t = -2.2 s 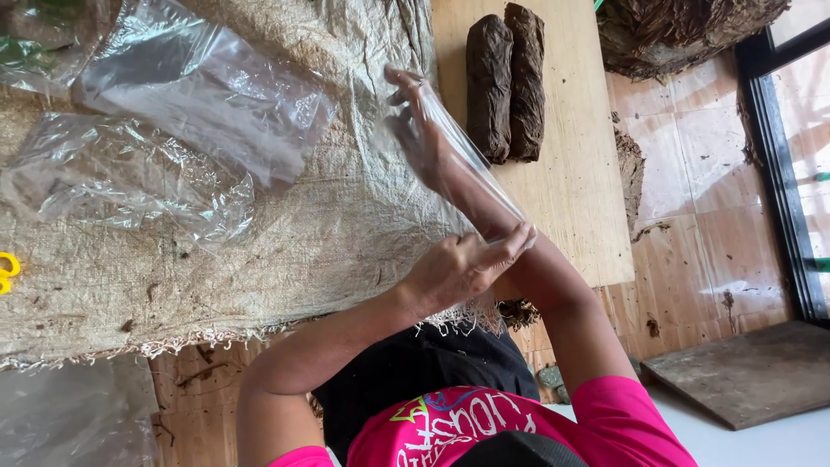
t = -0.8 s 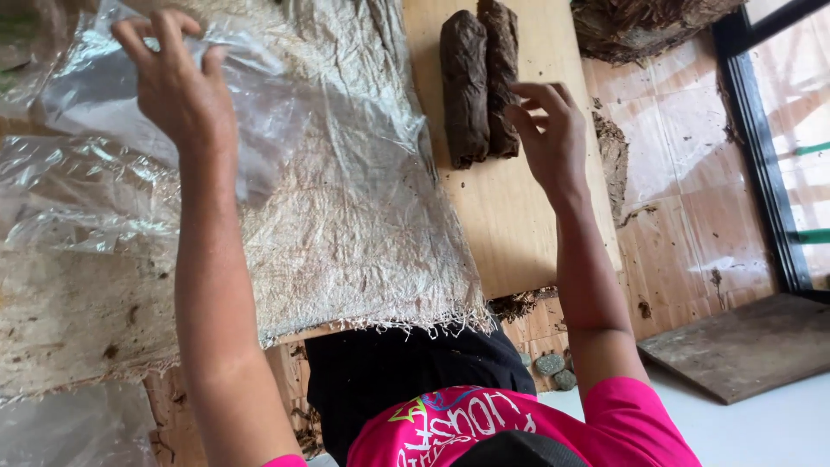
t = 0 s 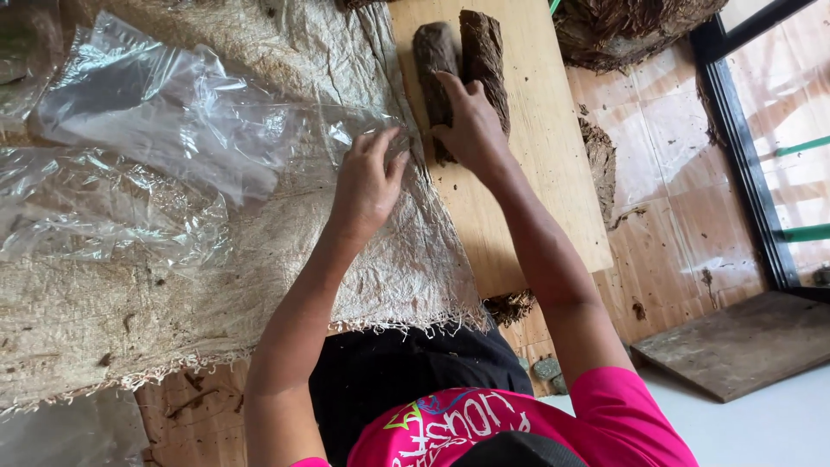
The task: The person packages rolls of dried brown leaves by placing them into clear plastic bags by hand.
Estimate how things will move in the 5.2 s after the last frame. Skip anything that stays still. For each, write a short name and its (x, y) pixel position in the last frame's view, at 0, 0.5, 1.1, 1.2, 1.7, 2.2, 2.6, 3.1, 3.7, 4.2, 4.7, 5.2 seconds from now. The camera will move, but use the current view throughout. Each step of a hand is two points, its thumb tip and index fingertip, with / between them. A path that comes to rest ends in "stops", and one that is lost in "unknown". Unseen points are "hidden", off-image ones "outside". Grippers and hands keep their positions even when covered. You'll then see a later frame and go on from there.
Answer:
roll of dried brown leaves: (440, 88) (400, 133) (421, 102) (459, 103) (473, 120) (434, 179) (420, 182) (397, 155) (397, 148) (399, 134) (260, 101) (299, 119)
clear plastic bag: (309, 132) (290, 132) (290, 132) (290, 132) (292, 132) (290, 125) (315, 123) (367, 138) (408, 159) (418, 140) (299, 108) (328, 123)
left hand: (404, 157)/(393, 129) (394, 150)/(392, 138) (359, 131)/(350, 106) (382, 148)/(367, 144) (380, 168)/(372, 163) (358, 155)/(361, 147) (383, 174)/(403, 149) (454, 240)/(474, 230) (391, 187)/(326, 170) (424, 148)/(416, 144) (282, 108)/(264, 98) (338, 140)/(312, 109)
right hand: (438, 133)/(441, 73) (447, 162)/(417, 132) (437, 139)/(450, 89) (458, 126)/(460, 106) (496, 146)/(481, 112) (446, 191)/(423, 161) (431, 198)/(409, 171) (419, 175)/(424, 159) (415, 155)/(410, 115) (406, 150)/(402, 127) (422, 178)/(430, 99) (414, 217)/(469, 89)

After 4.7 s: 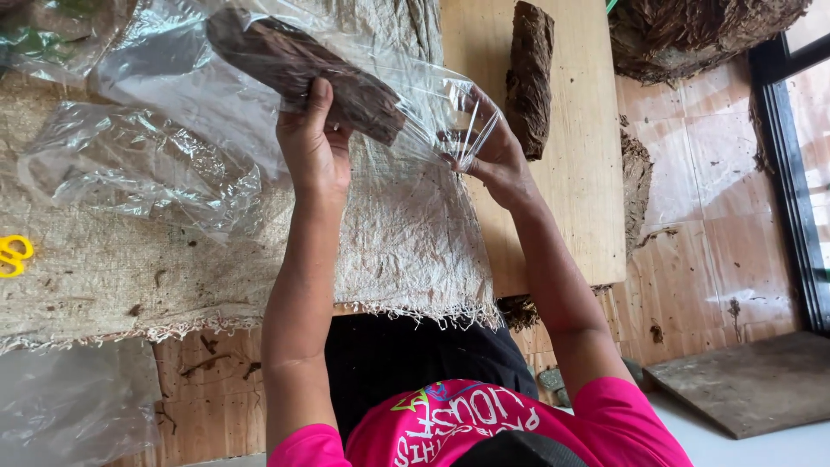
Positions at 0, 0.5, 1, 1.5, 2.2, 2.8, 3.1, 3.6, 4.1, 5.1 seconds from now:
roll of dried brown leaves: (306, 74) (343, 94) (309, 101) (312, 103) (420, 122) (459, 246) (451, 307) (400, 306) (407, 287) (426, 234)
clear plastic bag: (344, 84) (371, 101) (321, 105) (329, 107) (426, 126) (458, 247) (450, 302) (397, 311) (442, 330) (421, 235)
left hand: (327, 83)/(311, 72) (379, 119)/(357, 85) (330, 105)/(306, 72) (339, 110)/(314, 89) (335, 122)/(337, 119) (508, 257)/(476, 254) (497, 236)/(499, 250) (449, 221)/(444, 246) (443, 362)/(424, 337) (378, 268)/(389, 245)
right hand: (456, 167)/(474, 88) (445, 204)/(518, 79) (422, 173)/(424, 174) (407, 193)/(476, 94) (554, 117)/(532, 132) (468, 197)/(458, 190) (473, 179)/(478, 167) (416, 213)/(411, 181) (475, 343)/(481, 322) (498, 263)/(494, 265)

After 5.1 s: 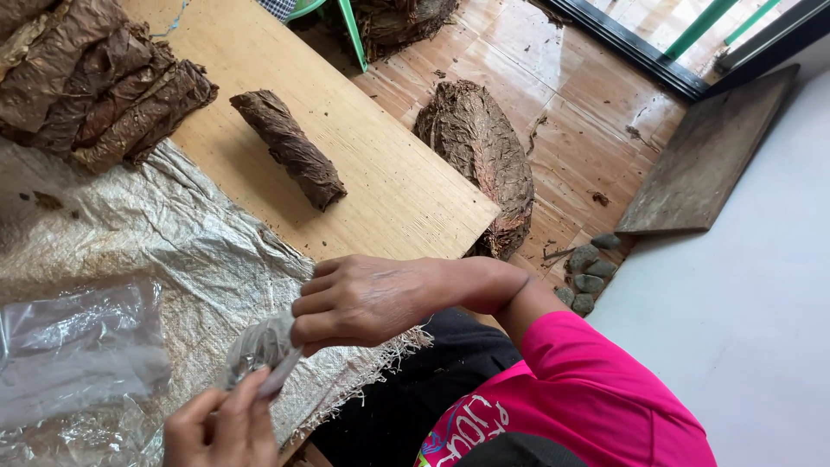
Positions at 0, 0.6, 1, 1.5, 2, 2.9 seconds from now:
roll of dried brown leaves: (259, 353) (354, 360) (211, 253) (248, 324) (313, 313) (307, 327)
clear plastic bag: (263, 353) (350, 363) (210, 256) (248, 321) (318, 316) (315, 324)
left hand: (272, 396)/(255, 377) (210, 328)/(198, 318) (177, 309)/(180, 327) (221, 283)/(226, 283) (252, 276)/(250, 273) (237, 279)/(238, 283)
right hand: (301, 344)/(312, 341) (222, 301)/(223, 318) (204, 327)/(215, 316) (229, 291)/(229, 291) (235, 276)/(230, 277) (253, 277)/(253, 269)

